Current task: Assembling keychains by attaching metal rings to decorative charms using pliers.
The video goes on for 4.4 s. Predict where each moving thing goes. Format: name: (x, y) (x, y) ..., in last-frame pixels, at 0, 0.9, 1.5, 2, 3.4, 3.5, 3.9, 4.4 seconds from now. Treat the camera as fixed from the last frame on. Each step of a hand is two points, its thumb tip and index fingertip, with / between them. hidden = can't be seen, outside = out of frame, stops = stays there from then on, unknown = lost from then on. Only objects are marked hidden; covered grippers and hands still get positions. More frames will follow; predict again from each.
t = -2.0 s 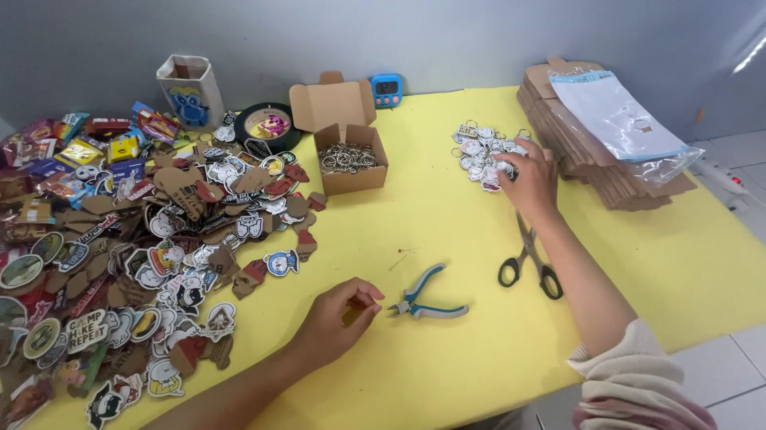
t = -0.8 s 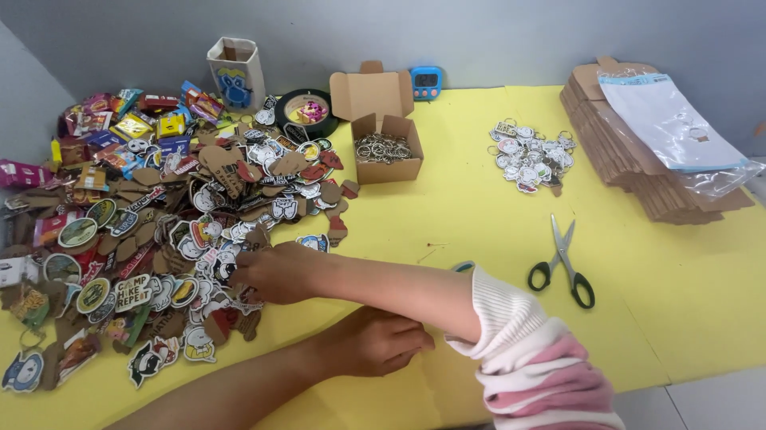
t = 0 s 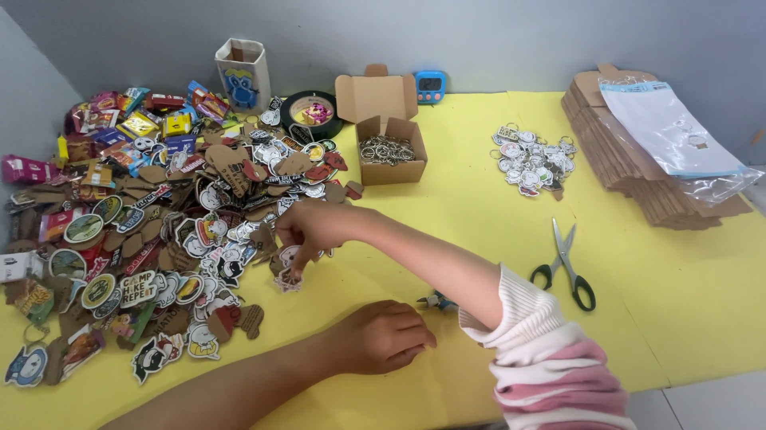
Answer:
white round-headed cartoon charm: (288, 258) (405, 269) (399, 270) stops
small pointed white and brown charm: (287, 281) (342, 262) stops
left hand: (423, 342)/(430, 343) (394, 276)/(385, 262) (390, 273)/(391, 258) (390, 276)/(390, 261) (391, 276)/(394, 261) (393, 277)/(394, 268) (396, 279)/(394, 276) (396, 278)/(390, 279)
right hand: (293, 279)/(303, 247) (411, 267)/(403, 246) (438, 260)/(434, 253) (432, 258)/(436, 257) (433, 255)/(432, 251) (427, 261)/(426, 259) (417, 270)/(424, 271) (412, 273)/(421, 278)

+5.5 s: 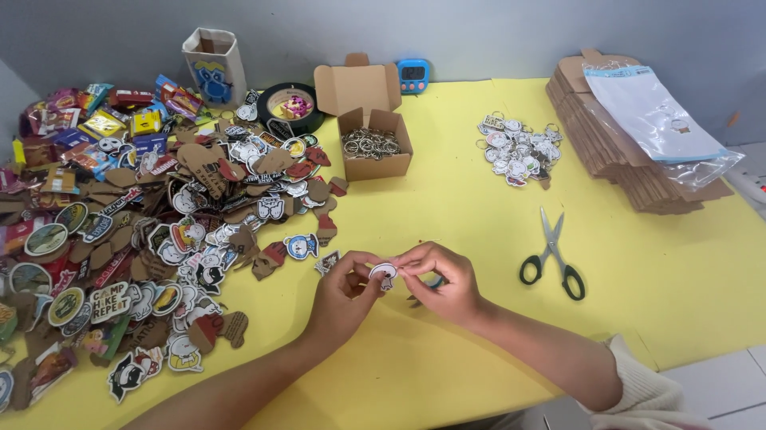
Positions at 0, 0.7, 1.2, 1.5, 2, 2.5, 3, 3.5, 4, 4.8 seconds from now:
right hand: (400, 272)/(410, 277) (396, 272)/(406, 275) (395, 275)/(406, 278) (398, 278)/(409, 282) (399, 276)/(414, 283) (398, 276)/(417, 287) (399, 277)/(418, 288) (393, 279)/(413, 292) (389, 276)/(397, 281) (389, 274)/(391, 270)

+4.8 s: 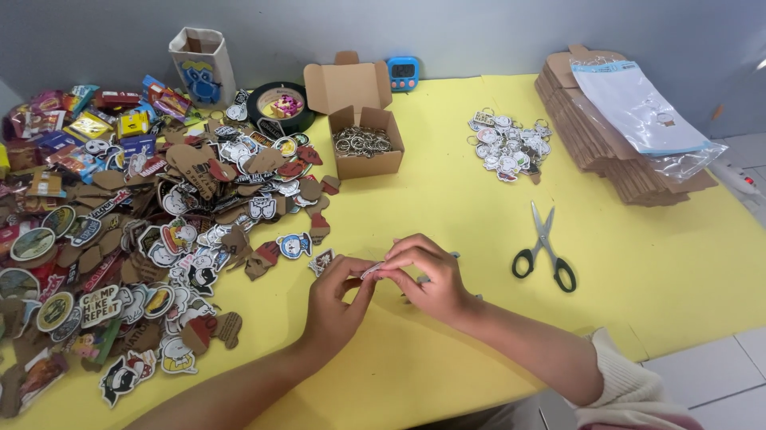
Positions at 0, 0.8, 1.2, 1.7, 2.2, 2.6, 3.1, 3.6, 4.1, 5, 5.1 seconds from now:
white round-headed cartoon charm: (372, 272) (368, 268) (371, 273) (369, 269) (367, 267) (367, 269) (368, 267) (369, 268) (367, 269) (359, 260) (363, 263)
thin metal needle: hidden hidden hidden hidden (368, 251) (369, 253) (373, 245) (370, 252) (378, 255) (392, 261) (390, 265)
left hand: (372, 276)/(378, 273) (371, 272)/(372, 270) (376, 275)/(377, 278) (370, 272)/(359, 277) (369, 272)/(355, 271) (370, 275)/(357, 277) (368, 272)/(356, 271) (371, 271)/(371, 264) (372, 274)/(369, 277) (360, 262)/(352, 253) (362, 263)/(348, 249)
right hand: (383, 270)/(385, 266) (386, 263)/(388, 262) (384, 263)/(385, 263) (382, 265)/(384, 266) (383, 263)/(387, 259) (385, 263)/(383, 264) (378, 271)/(389, 261) (383, 260)/(386, 259) (385, 261)/(385, 262) (395, 249)/(398, 247) (392, 255)/(394, 250)

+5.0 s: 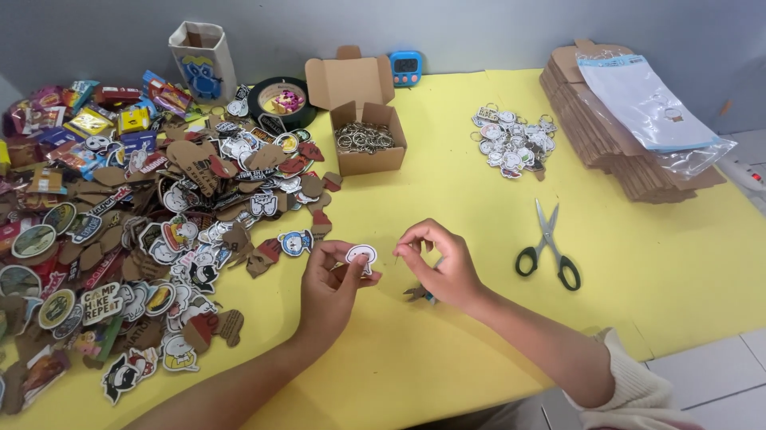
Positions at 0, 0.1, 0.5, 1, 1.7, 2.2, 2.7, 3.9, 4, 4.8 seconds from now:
white round-headed cartoon charm: (361, 258) (365, 260) (377, 267) (380, 265) (383, 268) (378, 266) (381, 270) (389, 275) (391, 285) (384, 272)
thin metal needle: (395, 259) (393, 263) hidden hidden hidden (379, 253) (380, 255) (444, 219) (450, 216) (450, 216)
left hand: (362, 260)/(354, 250) (364, 261)/(350, 246) (372, 265)/(387, 248) (375, 269)/(388, 258) (377, 272)/(389, 260) (378, 275)/(389, 262) (381, 279)/(393, 265) (377, 275)/(380, 259) (381, 281)/(376, 273) (375, 269)/(371, 264)
right hand: (398, 247)/(401, 245) (394, 253)/(396, 247) (387, 264)/(384, 261) (400, 255)/(404, 256) (400, 254)/(401, 257) (391, 262)/(392, 262) (390, 259)/(390, 258) (409, 256)/(399, 239) (398, 279)/(388, 271) (399, 268)/(388, 247)

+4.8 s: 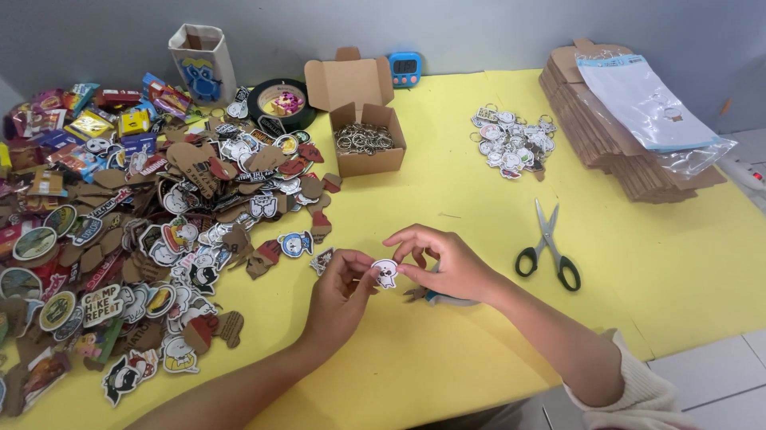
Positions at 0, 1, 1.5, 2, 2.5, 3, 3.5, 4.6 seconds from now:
metal key ring with chain: hidden hidden hidden (380, 131) (382, 195) (392, 263) (390, 265) (395, 289)
blue-handled pliers: (434, 293) (434, 293) (434, 293) (434, 293) (434, 293) (434, 293) (434, 293) (435, 263)
left hand: (375, 270)/(371, 266) (383, 290)/(388, 290) (382, 292)/(384, 294) (383, 292)/(385, 294) (369, 266)/(357, 243) (380, 275)/(381, 270) (375, 268)/(378, 264) (386, 283)/(370, 287)
right hand: (398, 269)/(388, 248) (395, 125)/(378, 133) (396, 126)/(378, 136) (387, 119)/(378, 126) (389, 190)/(386, 194) (400, 256)/(398, 261) (405, 265)/(394, 260) (435, 277)/(420, 260)

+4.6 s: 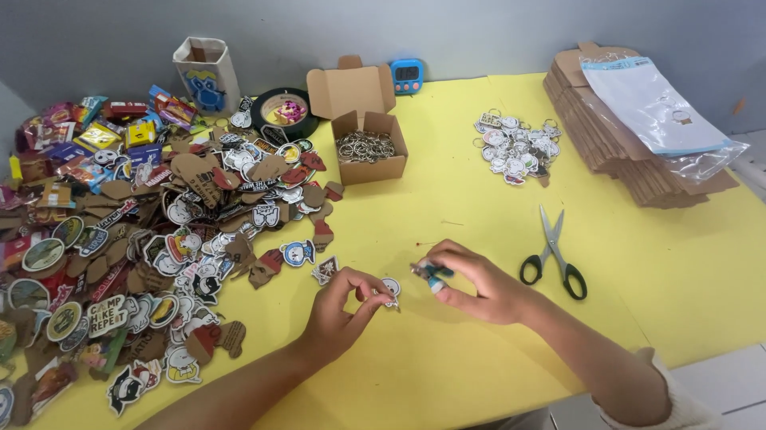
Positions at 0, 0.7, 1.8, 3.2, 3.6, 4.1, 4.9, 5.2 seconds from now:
metal key ring with chain: (394, 301) (397, 308) (400, 308) (378, 288) (384, 289) (388, 293) stops
blue-handled pliers: (433, 276) (443, 286) (431, 289) (425, 284) (424, 291) stops
left hand: (385, 295)/(369, 299) (392, 301)/(369, 302) (400, 306)/(376, 300) (374, 288)/(356, 282) (380, 294)/(360, 287) (383, 298)/(362, 290) (382, 293)/(394, 306) (381, 294)/(387, 313)
right hand: (434, 289)/(420, 272) (438, 307)/(440, 294) (408, 300)/(427, 290) (417, 298)/(407, 267) (414, 313)/(422, 282) (412, 318)/(418, 285) stops

